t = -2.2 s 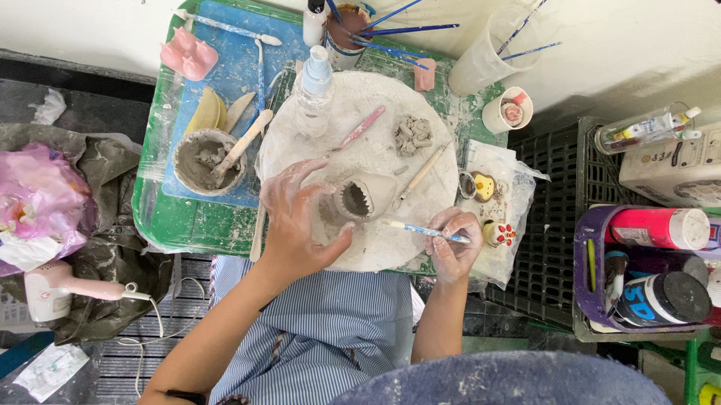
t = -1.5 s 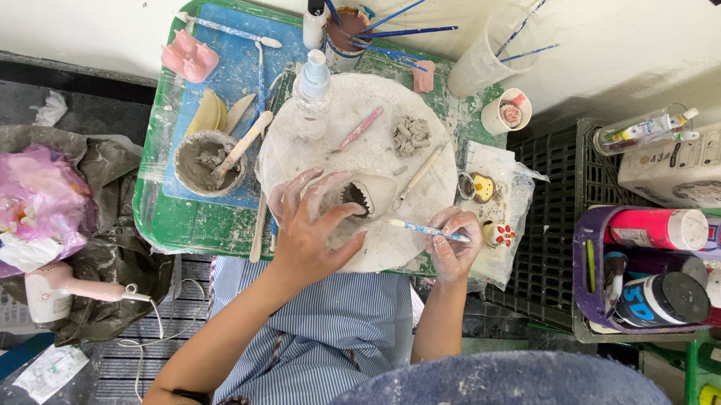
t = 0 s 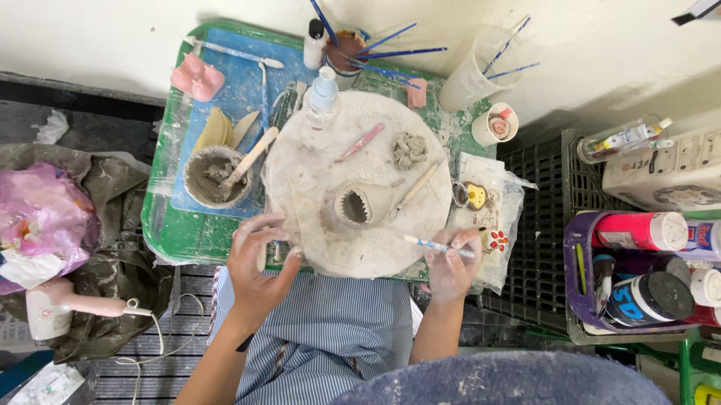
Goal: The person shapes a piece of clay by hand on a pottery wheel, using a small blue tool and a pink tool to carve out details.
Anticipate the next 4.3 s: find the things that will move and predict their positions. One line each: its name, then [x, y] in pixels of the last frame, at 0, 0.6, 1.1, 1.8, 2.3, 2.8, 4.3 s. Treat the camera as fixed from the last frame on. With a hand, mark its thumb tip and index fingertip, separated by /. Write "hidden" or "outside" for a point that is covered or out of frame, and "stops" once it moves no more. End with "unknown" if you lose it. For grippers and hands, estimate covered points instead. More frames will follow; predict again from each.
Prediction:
blue-handled brush with white tip: [434, 245] [416, 250] [442, 243] [449, 246] [452, 249] [452, 249] [428, 255]
clear spray bottle with light blue top: [321, 107] [321, 107] [321, 107] [321, 107] [321, 107] [321, 107] [282, 198]
left hand: [297, 250]/[282, 237] [247, 251]/[235, 238] [350, 266]/[344, 254] [373, 258]/[363, 238] [377, 259]/[364, 242] [376, 258]/[363, 239] [313, 209]/[281, 167]
right hand: [449, 249]/[456, 246] [444, 246]/[433, 247] [481, 239]/[466, 239] [481, 245]/[463, 243] [484, 247]/[466, 245] [484, 247]/[465, 245] [439, 247]/[439, 251]

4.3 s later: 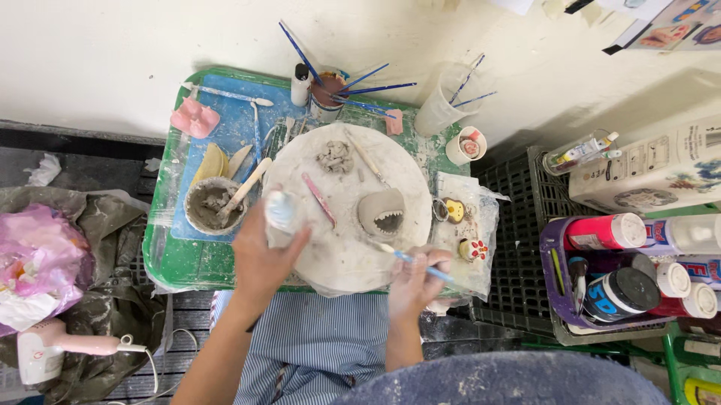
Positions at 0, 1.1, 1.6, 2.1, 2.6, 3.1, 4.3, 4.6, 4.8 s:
blue-handled brush with white tip: [417, 263] [423, 245] [432, 243] [426, 251] stops
clear spray bottle with light blue top: [281, 217] [263, 120] [264, 118] [282, 121] stops
left hand: [309, 226]/[278, 189] [276, 138]/[265, 107] [276, 132]/[259, 101] [295, 139]/[267, 91] [366, 251]/[360, 235] stops
right hand: [426, 256]/[427, 260] [428, 242]/[426, 240] [439, 239]/[436, 238] [428, 248]/[429, 242] [424, 248]/[426, 242] [425, 254]/[426, 248] stops

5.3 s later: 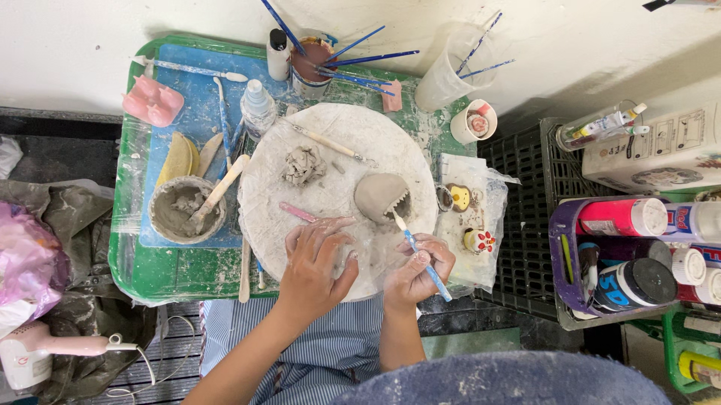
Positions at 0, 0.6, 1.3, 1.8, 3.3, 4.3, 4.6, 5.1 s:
blue-handled brush with white tip: [422, 255] [423, 254] [428, 251] [440, 257] [416, 263] [418, 260] stops
left hand: [353, 259]/[347, 239] [353, 258]/[348, 240] [353, 260]/[348, 240] [322, 231]/[318, 207] stops
right hand: [422, 253]/[425, 245] [424, 254]/[426, 243] [431, 249]/[432, 240] [438, 249]/[441, 247] [407, 259]/[421, 253] [411, 256]/[424, 250] [417, 258]/[432, 253] [414, 256]/[426, 248]

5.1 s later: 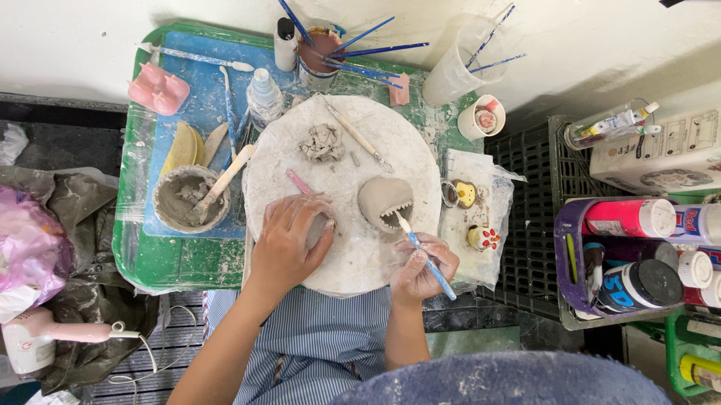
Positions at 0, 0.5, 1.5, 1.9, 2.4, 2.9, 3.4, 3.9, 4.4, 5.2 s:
blue-handled brush with white tip: [426, 254] [433, 253] [431, 264] [417, 261] [414, 261] [439, 268] [435, 266] [436, 250] [435, 246] [428, 247]
left hand: [328, 228]/[323, 204] [327, 227]/[322, 204] [329, 230]/[324, 206] [331, 230]/[324, 207] [331, 230]/[326, 207] [362, 260]/[353, 249] [377, 269]/[366, 257] [374, 265]/[365, 256] [362, 256]/[353, 243] [361, 270]/[349, 257]
right hand: [418, 253]/[431, 246] [432, 250]/[439, 244] [428, 260]/[435, 254] [411, 258]/[422, 249] [409, 257]/[417, 248] [442, 268]/[443, 255] [413, 266]/[427, 258] [410, 248]/[429, 242] [415, 249]/[429, 239] [403, 258]/[419, 239]

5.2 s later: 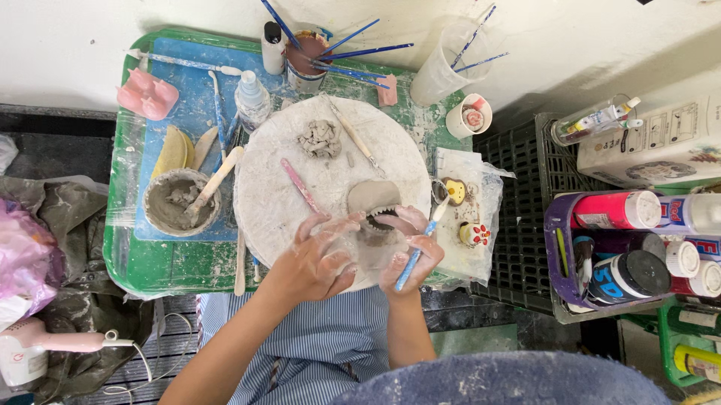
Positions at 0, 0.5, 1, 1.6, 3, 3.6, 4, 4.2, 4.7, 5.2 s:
blue-handled brush with white tip: [421, 244] [422, 245] [425, 243] [425, 242] [423, 240] [464, 264] [442, 261] [439, 259] [430, 250] [434, 266]
left hand: [356, 269]/[343, 257] [362, 274]/[352, 255] [371, 282]/[357, 255] [363, 276]/[345, 253] [356, 275]/[345, 247] [328, 244]/[322, 225] [326, 220]/[322, 210] [325, 219]/[322, 207] [324, 218]/[318, 199] [311, 203]/[308, 189]
right hand: [397, 256]/[413, 237] [399, 256]/[413, 236] [401, 254]/[416, 234] [403, 253]/[418, 232] [399, 251]/[414, 230] [463, 258]/[460, 242] [438, 259]/[434, 249] [431, 253]/[434, 248] [424, 246]/[425, 238] [424, 258]/[428, 252]

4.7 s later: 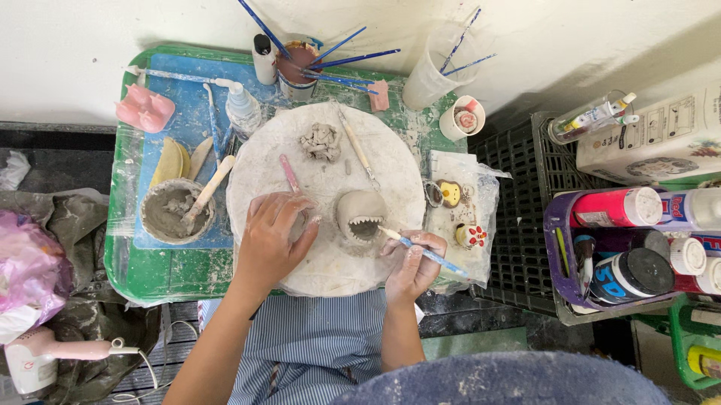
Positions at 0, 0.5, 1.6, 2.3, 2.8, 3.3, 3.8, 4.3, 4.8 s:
blue-handled brush with white tip: [422, 251] [427, 267] [392, 284] [407, 281] [408, 278] [435, 260] [418, 270] [410, 267] [412, 276]
grey clay shark head with toothed mouth: [360, 215] [360, 215] [348, 227] [349, 223] [347, 224] [365, 207] stops
left hand: [314, 222]/[308, 203] [301, 207]/[297, 193] [348, 256]/[332, 228] [339, 258]/[327, 227] [341, 261]/[335, 235] [334, 270]/[323, 247] [354, 255]/[348, 237] [348, 252]/[344, 234] [345, 254]/[341, 234]
right hand: [416, 247]/[418, 239] [417, 259]/[421, 253] [376, 271]/[392, 266] [393, 268]/[405, 263] [394, 266]/[405, 260] [419, 244]/[429, 241] [403, 251]/[416, 249] [396, 251]/[409, 250] [399, 257]/[412, 256]

